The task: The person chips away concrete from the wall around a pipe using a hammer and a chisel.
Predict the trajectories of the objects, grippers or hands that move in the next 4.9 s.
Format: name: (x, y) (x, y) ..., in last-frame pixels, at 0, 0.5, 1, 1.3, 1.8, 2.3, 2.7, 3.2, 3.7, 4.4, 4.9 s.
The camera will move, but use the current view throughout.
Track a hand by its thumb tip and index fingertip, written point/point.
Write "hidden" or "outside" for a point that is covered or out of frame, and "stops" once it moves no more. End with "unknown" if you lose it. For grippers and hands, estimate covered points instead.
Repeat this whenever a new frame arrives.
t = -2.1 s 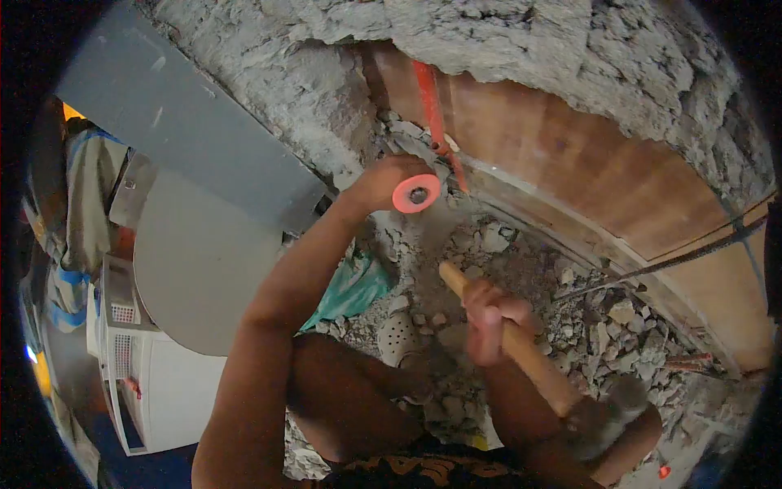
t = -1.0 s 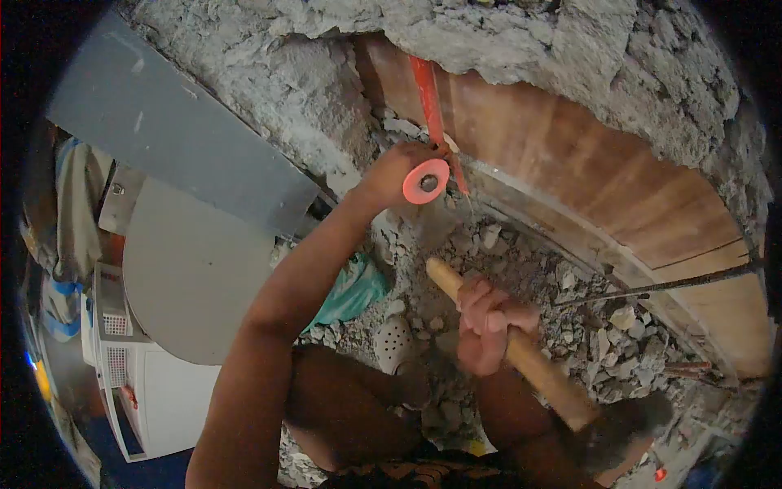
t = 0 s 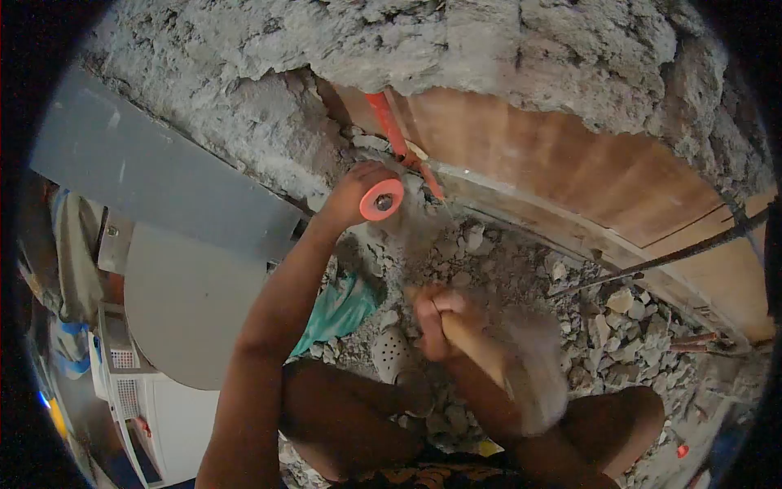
claw hammer with wooden handle: (486, 352) (423, 265) (470, 268) (492, 251) (465, 254) (501, 266) (560, 311) (559, 319) (521, 292) (452, 246) (445, 246)
chisel with orange hand guard: (378, 196) (354, 233) (406, 212) (411, 184) (390, 173) (399, 188) (402, 162) (406, 152) (406, 150) (408, 144) (396, 154)
left hand: (387, 204)/(396, 183) (370, 232)/(375, 218) (413, 218)/(424, 198) (421, 190)/(427, 168) (406, 178)/(411, 161) (414, 197)/(423, 170) (410, 167)/(415, 143) (414, 160)/(417, 138) (414, 155)/(414, 136) (417, 150)/(414, 131) (409, 164)/(412, 142)
right hand: (420, 301)/(423, 285) (424, 299)/(429, 293) (456, 283)/(462, 286) (465, 276)/(468, 281) (432, 281)/(434, 283) (459, 287)/(465, 282) (476, 292)/(483, 291) (474, 292)/(479, 287) (449, 288)/(452, 292) (436, 284)/(440, 278) (420, 278)/(425, 276)

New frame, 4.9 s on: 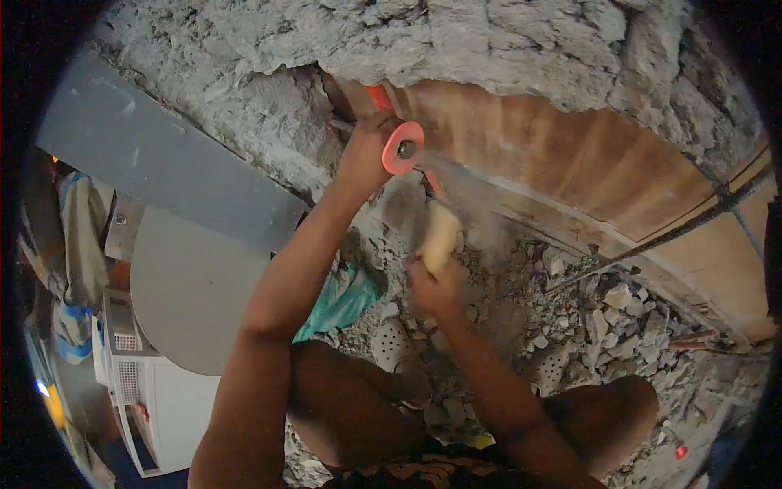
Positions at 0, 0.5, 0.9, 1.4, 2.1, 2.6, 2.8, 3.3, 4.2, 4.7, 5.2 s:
claw hammer with wooden handle: (441, 232) (468, 231) (417, 236) (405, 230) (456, 283) (480, 289) (488, 345) (473, 370) (440, 222) (415, 235) (446, 248)
chisel with orange hand guard: (396, 145) (370, 154) (372, 147) (356, 149) (347, 151) (351, 151) (348, 151) (347, 172) (404, 148) (390, 148) (356, 195)
left hand: (408, 155)/(411, 134) (382, 159)/(387, 136) (384, 154)/(386, 130) (375, 153)/(378, 129) (367, 154)/(370, 128) (368, 155)/(370, 129) (368, 157)/(367, 131) (359, 175)/(365, 155) (408, 151)/(410, 134) (393, 157)/(396, 131) (368, 194)/(369, 180)
right hand: (416, 262)/(422, 260) (436, 267)/(438, 262) (402, 265)/(403, 269) (391, 256)/(396, 255) (397, 268)/(400, 263) (404, 268)/(407, 261) (402, 280)/(405, 268) (401, 284)/(409, 288) (417, 265)/(423, 258) (394, 267)/(398, 268) (417, 274)/(419, 277)

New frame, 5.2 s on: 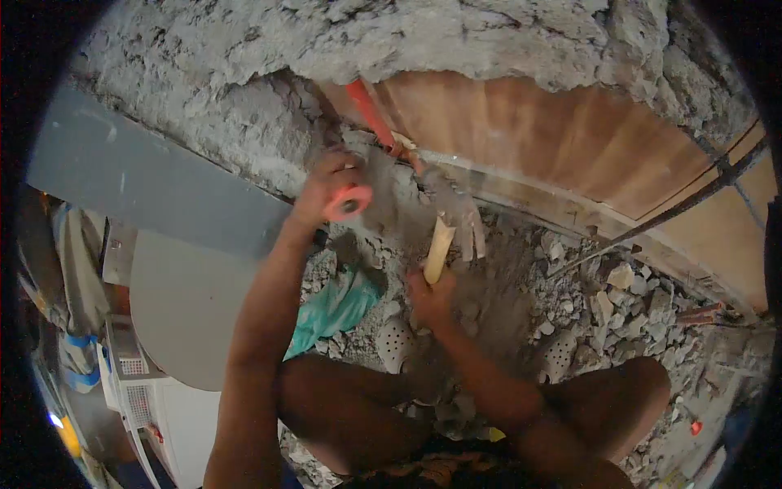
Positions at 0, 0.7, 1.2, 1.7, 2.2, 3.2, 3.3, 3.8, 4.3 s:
claw hammer with wooden handle: (441, 242) (475, 232) (486, 225) (485, 230) (443, 245) (378, 203) (386, 192) (462, 305) (338, 192)
chisel with orange hand guard: (345, 197) (364, 181) (340, 150) (385, 252) (373, 224) (298, 345) (296, 353) (264, 380) (194, 438)
left hand: (356, 196)/(356, 181) (378, 170)/(376, 158) (361, 153)/(353, 138) (387, 258)/(396, 243) (382, 238)/(381, 219) (318, 341)/(318, 342) (322, 350)/(323, 350) (301, 365)/(303, 364) (179, 438)/(188, 433)
right hand: (414, 272)/(417, 274) (446, 255)/(447, 261) (456, 255)/(457, 258) (462, 250)/(467, 253) (431, 268)/(439, 272) (383, 225)/(393, 210) (398, 207)/(413, 201) (455, 316)/(464, 313) (358, 224)/(375, 213)

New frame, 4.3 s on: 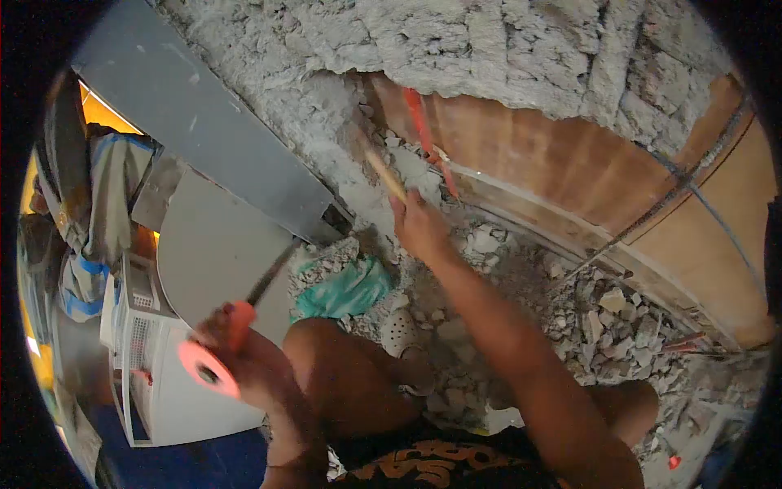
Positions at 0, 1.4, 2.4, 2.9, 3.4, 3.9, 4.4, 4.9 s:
claw hammer with wooden handle: (387, 177) (408, 162) (393, 154) (422, 177) (426, 177) (436, 240) (413, 252) (402, 222)
chisel with orange hand guard: (230, 337) (364, 344) (334, 316) (340, 318) (337, 282) (339, 352) (383, 356) (386, 352)
left hand: (214, 334)/(224, 332) (370, 335)/(374, 334) (357, 304)/(361, 306) (360, 304)/(362, 306) (354, 276)/(357, 281) (366, 340)/(365, 335) (404, 357)/(390, 341) (414, 355)/(404, 333)
right hand: (399, 205)/(413, 200) (405, 177)/(416, 182) (390, 175)/(401, 174) (416, 187)/(424, 199) (420, 190)/(429, 205) (431, 262)/(440, 262) (429, 269)/(440, 263) (421, 235)/(434, 222)

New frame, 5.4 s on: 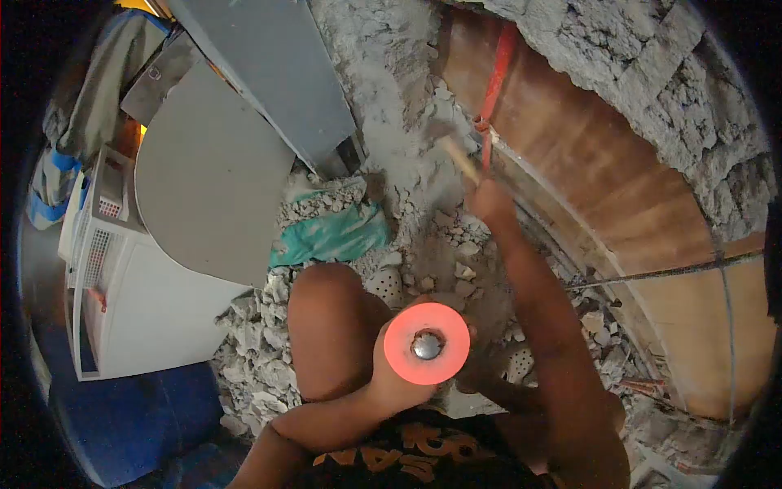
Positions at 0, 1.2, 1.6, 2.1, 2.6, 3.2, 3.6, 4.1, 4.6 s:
claw hammer with wooden handle: (463, 163) (463, 141) (397, 113) (408, 157) (471, 206) (486, 155) (464, 151) (473, 141) (480, 157)
chisel with orange hand guard: (426, 342) (435, 343) (438, 344) (435, 350) (436, 350) (452, 338) (436, 333) (437, 338) (446, 340)
left hand: (459, 354)/(454, 328) (468, 354)/(467, 327) (469, 358)/(470, 330) (463, 361)/(466, 336) (463, 365)/(462, 335) (476, 356)/(471, 324) (460, 349)/(456, 317) (462, 357)/(457, 323) (472, 358)/(470, 326)
right hand: (464, 181)/(479, 185) (458, 165)/(469, 163) (423, 149)/(440, 156) (424, 186)/(438, 191) (477, 218)/(483, 225) (486, 148)/(487, 170) (460, 150)/(462, 164) (466, 147)/(474, 150) (477, 159)/(472, 173)

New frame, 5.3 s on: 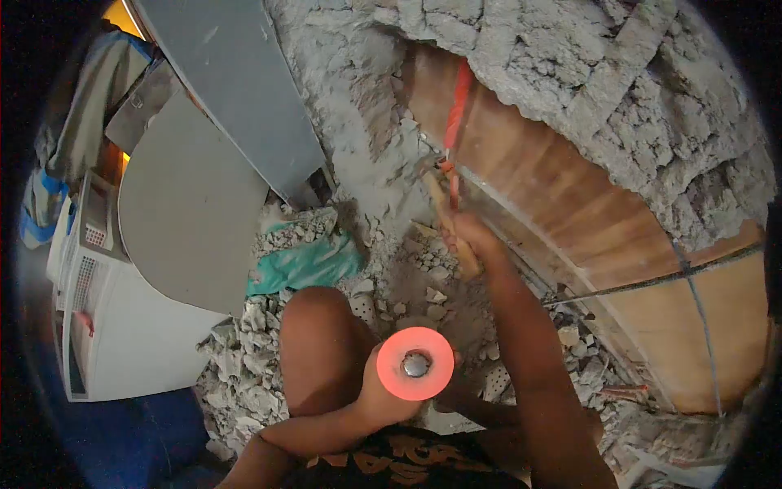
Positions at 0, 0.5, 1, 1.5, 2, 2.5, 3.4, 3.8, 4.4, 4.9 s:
claw hammer with wooden handle: (442, 208) (432, 252) (421, 162) (425, 169) (413, 208) (428, 254) (412, 199) (444, 191) (421, 167) (414, 248)
chisel with orange hand guard: (415, 363) (393, 356) (371, 347) (366, 353) (388, 355) (405, 369) (381, 360) (374, 356) (383, 357) (390, 363)
left hand: (442, 374)/(442, 352) (420, 370)/(419, 346) (400, 356)/(396, 334) (391, 358)/(384, 335) (411, 365)/(408, 344) (431, 377)/(432, 356) (412, 372)/(412, 345) (402, 367)/(397, 338) (411, 369)/(408, 343) (417, 374)/(414, 349)
right hand: (443, 207)/(440, 226) (431, 271)/(444, 272) (411, 177)/(416, 183) (413, 176)/(417, 186) (410, 228)/(417, 230) (428, 273)/(436, 278) (421, 222)/(422, 230) (443, 213)/(445, 215) (430, 188)/(436, 194) (417, 269)/(424, 276)

